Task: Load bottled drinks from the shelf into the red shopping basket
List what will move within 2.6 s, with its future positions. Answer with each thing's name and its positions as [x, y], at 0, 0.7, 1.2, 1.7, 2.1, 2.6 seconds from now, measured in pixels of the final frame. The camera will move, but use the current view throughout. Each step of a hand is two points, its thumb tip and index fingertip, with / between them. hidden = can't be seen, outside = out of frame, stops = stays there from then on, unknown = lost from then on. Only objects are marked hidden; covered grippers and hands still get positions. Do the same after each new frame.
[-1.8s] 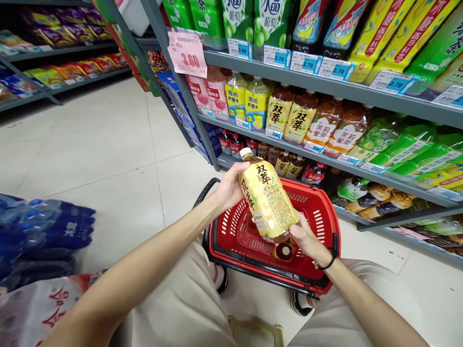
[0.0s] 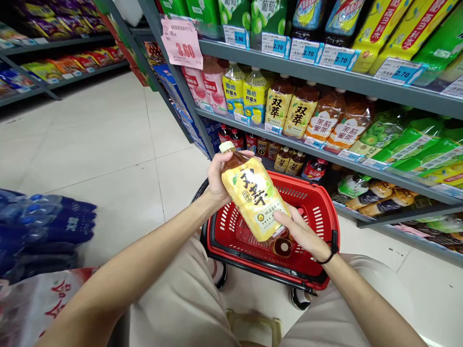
yellow-label tea bottle: [254, 195] [265, 211] [273, 231] [259, 212] [262, 205] [262, 210]
left hand: [235, 150]/[253, 156] [256, 165]/[271, 170] [261, 191]/[283, 174] [261, 185]/[275, 174] [264, 185]/[272, 174] [268, 203]/[253, 203]
right hand: [274, 209]/[261, 202] [281, 197]/[259, 204] [265, 216]/[251, 256] [273, 210]/[264, 210] [272, 209]/[276, 203] [283, 193]/[272, 205]

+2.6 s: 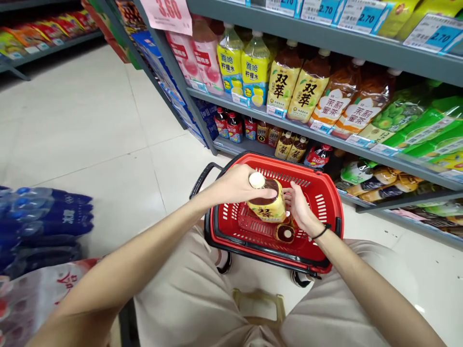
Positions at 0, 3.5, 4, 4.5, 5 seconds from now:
yellow-label tea bottle: [266, 200] [265, 227] stops
yellow-label tea bottle: [284, 146] hidden hidden [213, 125] [238, 174]

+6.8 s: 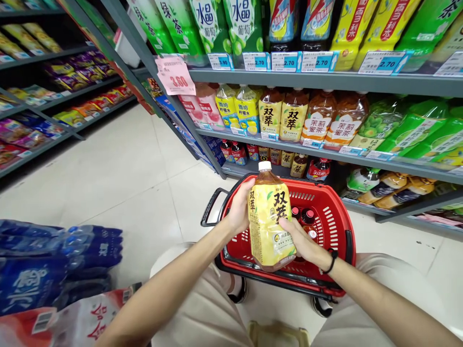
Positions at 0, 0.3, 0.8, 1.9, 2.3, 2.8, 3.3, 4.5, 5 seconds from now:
yellow-label tea bottle: [271, 219] [278, 212] [273, 199] [258, 211] [264, 213] [262, 209] [252, 212] [258, 206] [258, 207]
left hand: [258, 180]/[278, 185] [259, 177]/[279, 182] [249, 167]/[268, 178] [228, 167]/[261, 171] [242, 173]/[260, 173] [237, 172]/[254, 172] [231, 172]/[254, 169] [242, 181]/[256, 182] [242, 180]/[256, 182]
right hand: [277, 218]/[263, 226] [291, 201]/[270, 210] [292, 203]/[272, 205] [269, 236]/[272, 198] [281, 223]/[274, 209] [287, 215]/[269, 207] [269, 234]/[266, 210] [268, 236]/[274, 203] [268, 239]/[274, 204]

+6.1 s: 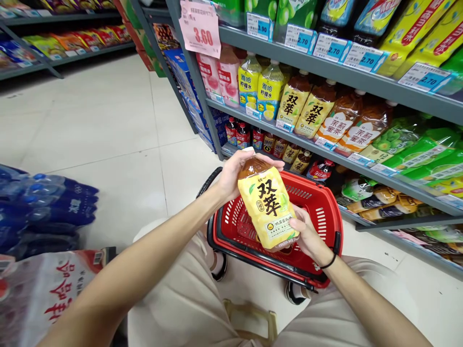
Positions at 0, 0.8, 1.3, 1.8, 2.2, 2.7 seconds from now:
yellow-label tea bottle: [267, 203] [280, 204] [273, 205] [257, 222] [255, 226] [256, 230]
left hand: [255, 150]/[274, 164] [264, 152]/[280, 162] [270, 161]/[272, 172] [261, 210]/[247, 215] [257, 217]/[243, 220] [253, 230]/[246, 230]
right hand: [288, 221]/[275, 207] [304, 202]/[274, 204] [288, 202]/[272, 209] [287, 222]/[289, 215] [294, 223]/[294, 218] [301, 231]/[298, 231]

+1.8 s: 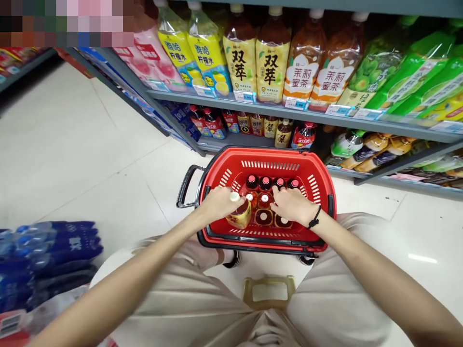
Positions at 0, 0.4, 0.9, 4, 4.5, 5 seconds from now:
yellow-label tea bottle: [284, 133] [284, 133] [284, 133] hidden hidden [254, 194]
left hand: [244, 197]/[231, 206] [247, 203]/[235, 209] [249, 216]/[241, 218] unknown
right hand: [273, 202]/[276, 194] [280, 201]/[281, 195] [287, 208]/[287, 207] unknown

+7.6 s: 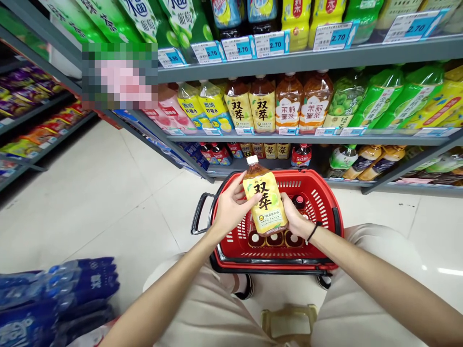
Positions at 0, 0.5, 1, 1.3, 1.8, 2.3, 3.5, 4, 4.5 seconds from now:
yellow-label tea bottle: [264, 199] [264, 196] [275, 190] [278, 185] [281, 186] [284, 190] [287, 190] [281, 187] [264, 199]
left hand: [262, 196]/[247, 172] [253, 196]/[248, 176] [275, 222]/[282, 191] [272, 213]/[279, 186] [275, 222]/[272, 186] [278, 225]/[283, 192] [282, 233]/[283, 203] [279, 216]/[266, 179] [274, 199]/[261, 189]
right hand: [277, 192]/[263, 198] [269, 186]/[261, 192] [284, 182]/[264, 184] [288, 172]/[271, 173] [287, 170]/[272, 173] [296, 172]/[276, 176] [301, 167]/[277, 172] [295, 165]/[276, 177] [270, 186]/[264, 182]

